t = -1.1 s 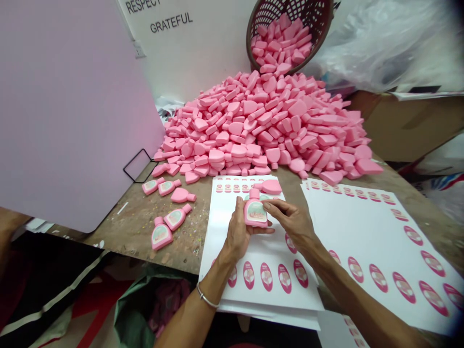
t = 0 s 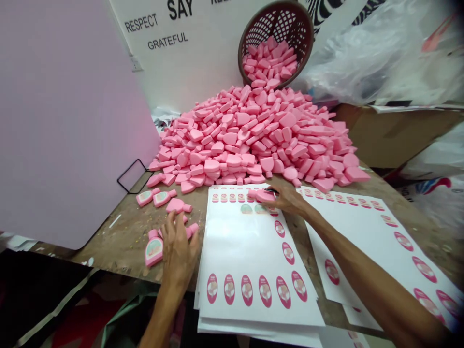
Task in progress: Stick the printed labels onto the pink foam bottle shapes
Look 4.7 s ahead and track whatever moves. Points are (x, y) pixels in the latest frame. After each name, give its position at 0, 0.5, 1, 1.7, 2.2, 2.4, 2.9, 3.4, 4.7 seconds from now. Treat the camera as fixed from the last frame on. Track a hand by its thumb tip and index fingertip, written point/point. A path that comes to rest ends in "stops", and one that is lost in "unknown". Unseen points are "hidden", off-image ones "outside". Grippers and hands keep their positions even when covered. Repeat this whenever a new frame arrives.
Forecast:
pink foam bottle shape: (188, 234) (180, 244) stops
pink foam bottle shape: (263, 195) (234, 216) (241, 214) (240, 214) (239, 215) (239, 218) (240, 219) (242, 224) (200, 222)
black tweezers: (272, 191) (260, 203) (261, 205) (260, 205) (263, 210) (262, 213) (264, 214) (270, 198) (274, 224)
round pale green label: (246, 209) (246, 209) (246, 209) (247, 208) (240, 216) (239, 219) (239, 220) (242, 225) hidden
left hand: (201, 226)/(195, 214) (241, 207)/(238, 211) (245, 204)/(243, 207) (241, 202)/(241, 206) (224, 202)/(244, 207) (224, 203)/(246, 208) (225, 202)/(248, 207) (256, 230)/(253, 220) (246, 212)/(246, 215)
right hand: (262, 203)/(265, 190) (261, 202)/(260, 203) (257, 204)/(258, 206) (251, 202)/(258, 204) (249, 209)/(246, 208) (248, 212)/(245, 212) (248, 213)/(246, 211) (250, 215)/(258, 190) (263, 223)/(260, 214)

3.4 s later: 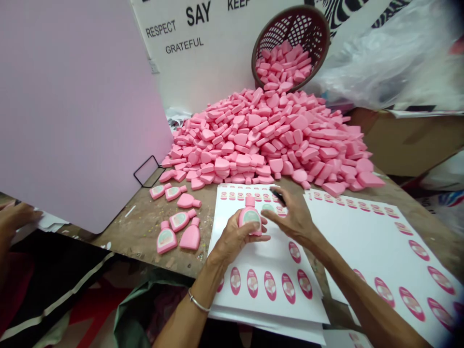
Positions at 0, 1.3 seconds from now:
pink foam bottle shape: (250, 218) (210, 216)
black tweezers: (278, 196) (281, 222)
left hand: (264, 225)/(260, 216) (254, 209)/(253, 212)
right hand: (258, 212)/(266, 189) (270, 220)/(267, 212)

